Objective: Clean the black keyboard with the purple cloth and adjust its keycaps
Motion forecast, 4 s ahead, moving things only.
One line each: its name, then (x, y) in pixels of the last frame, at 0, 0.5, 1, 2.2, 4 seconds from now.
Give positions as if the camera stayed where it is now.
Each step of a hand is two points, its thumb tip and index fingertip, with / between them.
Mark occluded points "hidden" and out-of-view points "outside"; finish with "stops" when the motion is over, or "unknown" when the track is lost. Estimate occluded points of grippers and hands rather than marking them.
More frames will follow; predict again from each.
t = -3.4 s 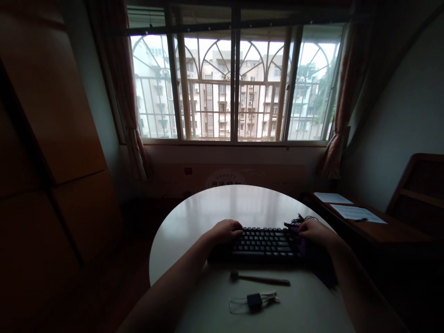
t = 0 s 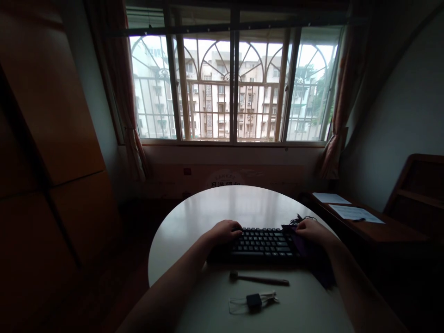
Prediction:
purple cloth: (308, 251) (308, 251) (308, 250) (309, 250) (328, 254)
right hand: (296, 233)/(297, 235) (297, 235)/(292, 234) (297, 234)/(294, 233) (300, 237)/(296, 235) (308, 236)/(306, 234)

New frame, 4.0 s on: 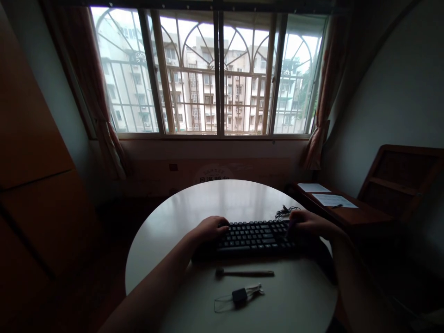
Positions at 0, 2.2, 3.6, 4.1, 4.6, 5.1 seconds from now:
purple cloth: (310, 244) (306, 243) (301, 241) stops

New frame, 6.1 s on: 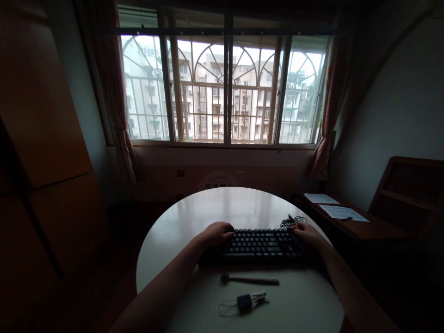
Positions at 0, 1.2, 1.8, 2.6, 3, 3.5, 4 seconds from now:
right hand: (293, 231)/(295, 233) (291, 232)/(296, 233) (294, 232)/(297, 233) (298, 234)/(290, 222) (298, 234)/(288, 227) stops

